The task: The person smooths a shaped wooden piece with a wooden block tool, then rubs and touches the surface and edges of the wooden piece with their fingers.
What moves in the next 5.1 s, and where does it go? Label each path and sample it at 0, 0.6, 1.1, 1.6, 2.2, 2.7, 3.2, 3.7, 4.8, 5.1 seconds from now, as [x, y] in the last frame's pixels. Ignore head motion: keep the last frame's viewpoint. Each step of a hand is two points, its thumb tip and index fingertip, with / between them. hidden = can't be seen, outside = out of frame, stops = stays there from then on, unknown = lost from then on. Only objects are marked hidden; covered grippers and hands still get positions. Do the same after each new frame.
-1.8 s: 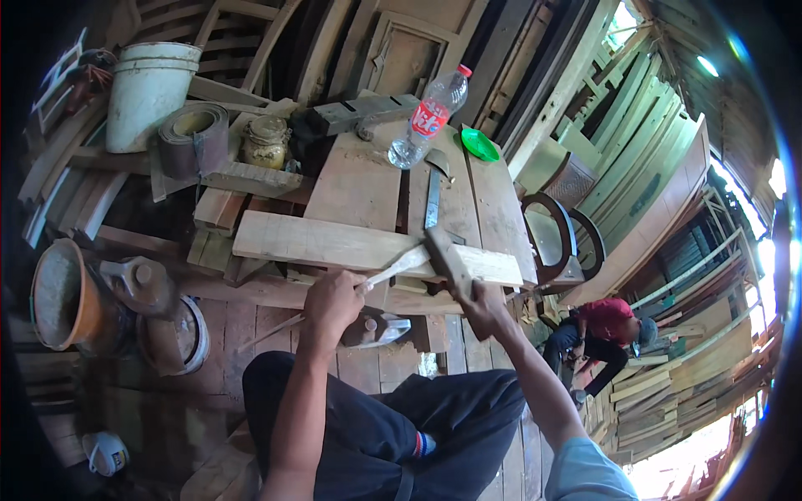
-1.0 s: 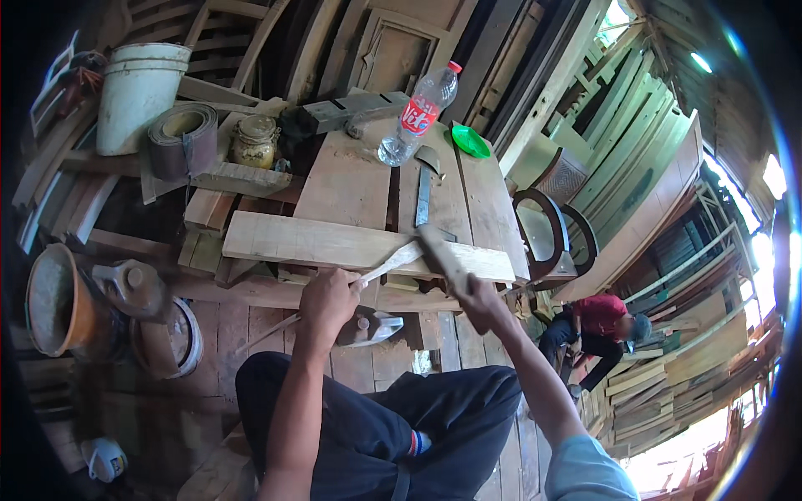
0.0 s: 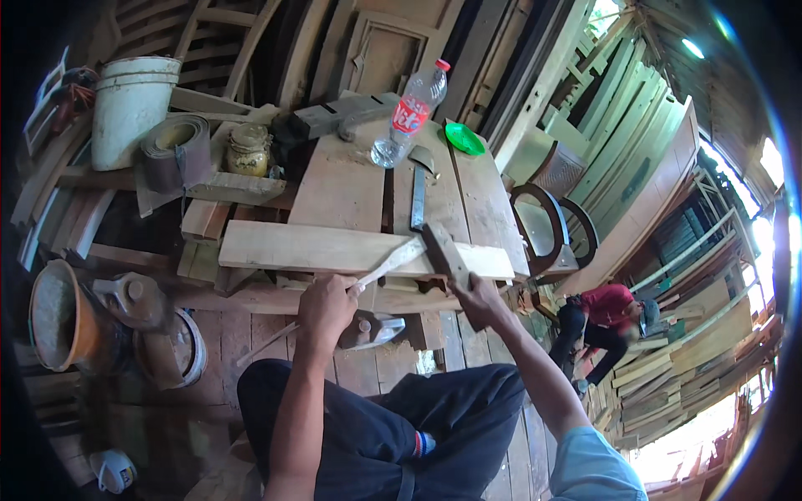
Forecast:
wooden sanding block with handle: [452, 268] [447, 267] [428, 294] [436, 288] [431, 289] [443, 271] [425, 297] [432, 277] [445, 264] [443, 267]
right hand: [446, 288]/[459, 286] [445, 291]/[456, 290] [441, 307]/[450, 301] [434, 311]/[444, 297] [434, 313]/[445, 299] [438, 296]/[448, 291] [437, 318]/[441, 302] [432, 306]/[439, 299] [439, 287]/[456, 286] [437, 296]/[449, 290]

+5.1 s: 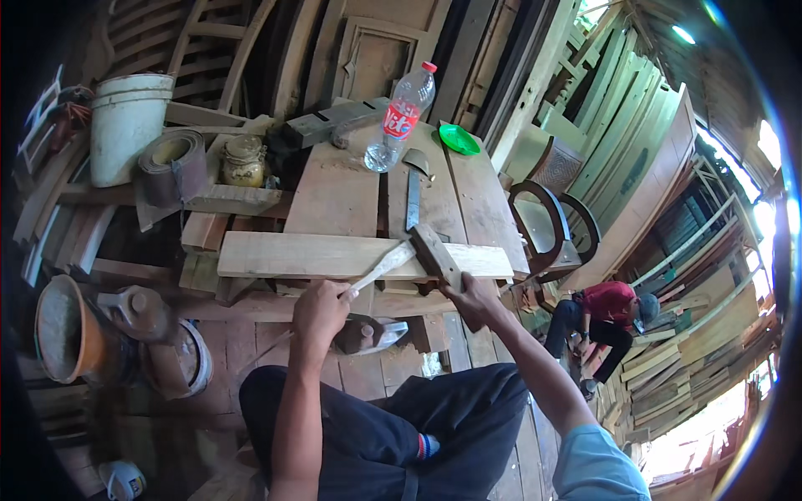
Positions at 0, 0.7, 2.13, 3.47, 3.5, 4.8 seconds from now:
long-handled pale wooden spatula: [360, 284] [352, 288] [340, 294] [326, 300] [326, 300] [333, 286]
wooden sanding block with handle: [444, 268] [423, 298] [456, 277] [378, 317] [376, 317] [434, 296]
left hand: [353, 292]/[349, 290] [350, 291]/[346, 289] [337, 299]/[331, 298] [329, 298]/[324, 292] [328, 297]/[323, 293] [329, 288]/[319, 286]
right hand: [438, 298]/[451, 292] [438, 315]/[448, 299] [453, 301]/[471, 293] [390, 343]/[403, 314] [388, 344]/[401, 315] [422, 318]/[443, 297]

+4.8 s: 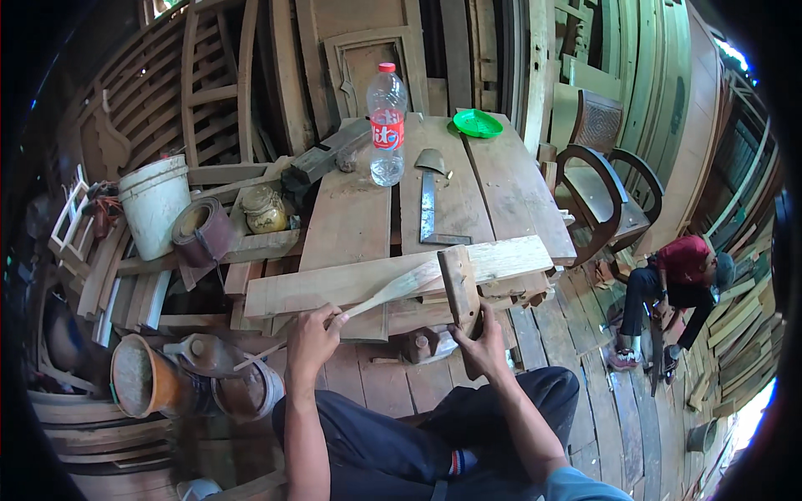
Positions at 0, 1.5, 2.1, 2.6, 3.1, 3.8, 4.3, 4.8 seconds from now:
long-handled pale wooden spatula: [351, 312] [376, 315] [377, 313] [380, 313] [391, 312] stops
wooden sanding block with handle: [464, 303] [456, 298] [443, 297] [433, 315] [449, 299] [472, 267] [461, 298] [455, 311]
left hand: [346, 315]/[338, 314] [376, 317]/[377, 316] [374, 319]/[370, 314] [375, 321]/[373, 313] [394, 319]/[391, 316] stops
right hand: [452, 329]/[475, 302] [472, 314]/[485, 291] [457, 318]/[473, 301] [447, 330]/[466, 311] [456, 325]/[475, 306] [474, 303]/[491, 282] [469, 319]/[486, 298] [468, 321]/[481, 301]

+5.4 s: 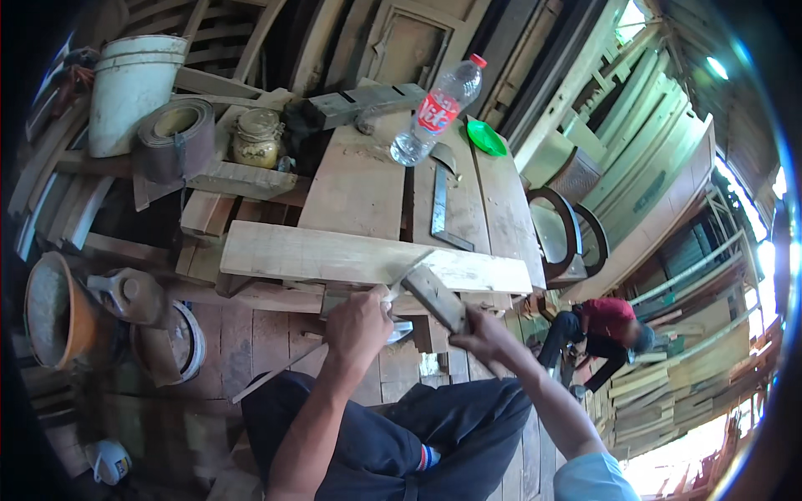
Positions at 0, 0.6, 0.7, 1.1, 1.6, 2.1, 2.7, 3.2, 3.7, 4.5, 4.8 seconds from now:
wooden sanding block with handle: [445, 307] [459, 287] [465, 285] [446, 307] [445, 305] [444, 294] [432, 311] [436, 300] [463, 274] [460, 279] [458, 282]
left hand: [384, 305]/[383, 299] [386, 304]/[385, 297] [386, 303]/[385, 296] [381, 302]/[380, 296] [379, 301]/[379, 294] [371, 304]/[371, 296] [370, 301]/[367, 295] [373, 299]/[370, 292] [376, 302]/[374, 294] stops
right hand: [453, 329]/[464, 305] [460, 317]/[473, 299] [460, 322]/[472, 302] [455, 329]/[468, 310] [453, 324]/[466, 304] [449, 324]/[465, 307] [445, 330]/[460, 312] [444, 333]/[456, 314] [450, 310]/[468, 299] [451, 314]/[468, 302] [450, 316]/[469, 305]

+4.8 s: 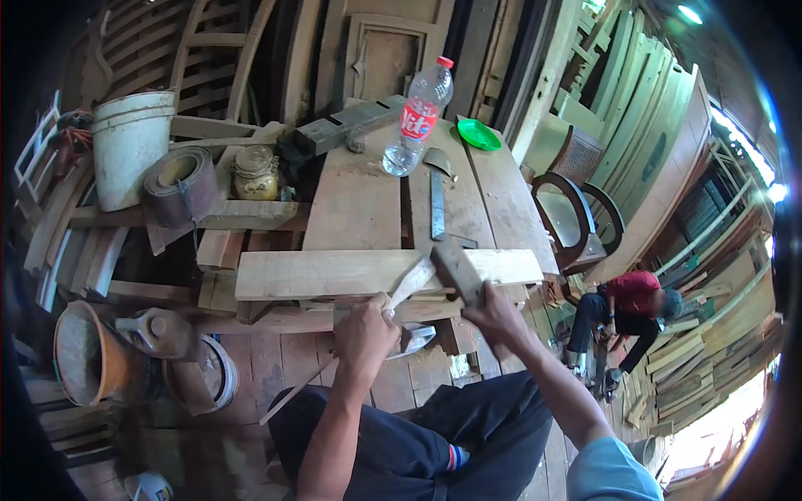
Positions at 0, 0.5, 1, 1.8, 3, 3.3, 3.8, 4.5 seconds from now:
wooden sanding block with handle: [466, 283] [468, 279] [452, 296] [445, 307] [446, 302] [444, 305] [454, 285] [448, 289]

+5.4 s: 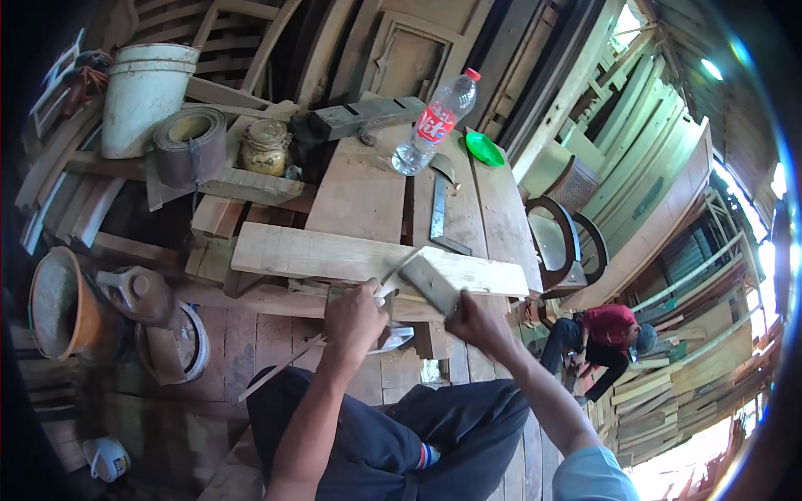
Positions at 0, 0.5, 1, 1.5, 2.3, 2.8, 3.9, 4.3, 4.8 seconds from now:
wooden sanding block with handle: [440, 293] [438, 298] [456, 281] [448, 285] [429, 315] [437, 302] [450, 292] [428, 314] [445, 301]
right hand: [452, 313]/[465, 296] [447, 314]/[460, 300] [444, 312]/[460, 293] [445, 314]/[458, 300] [436, 336]/[450, 314] [433, 331]/[452, 317] [441, 324]/[455, 314] [439, 332]/[452, 315] [435, 328]/[450, 312]

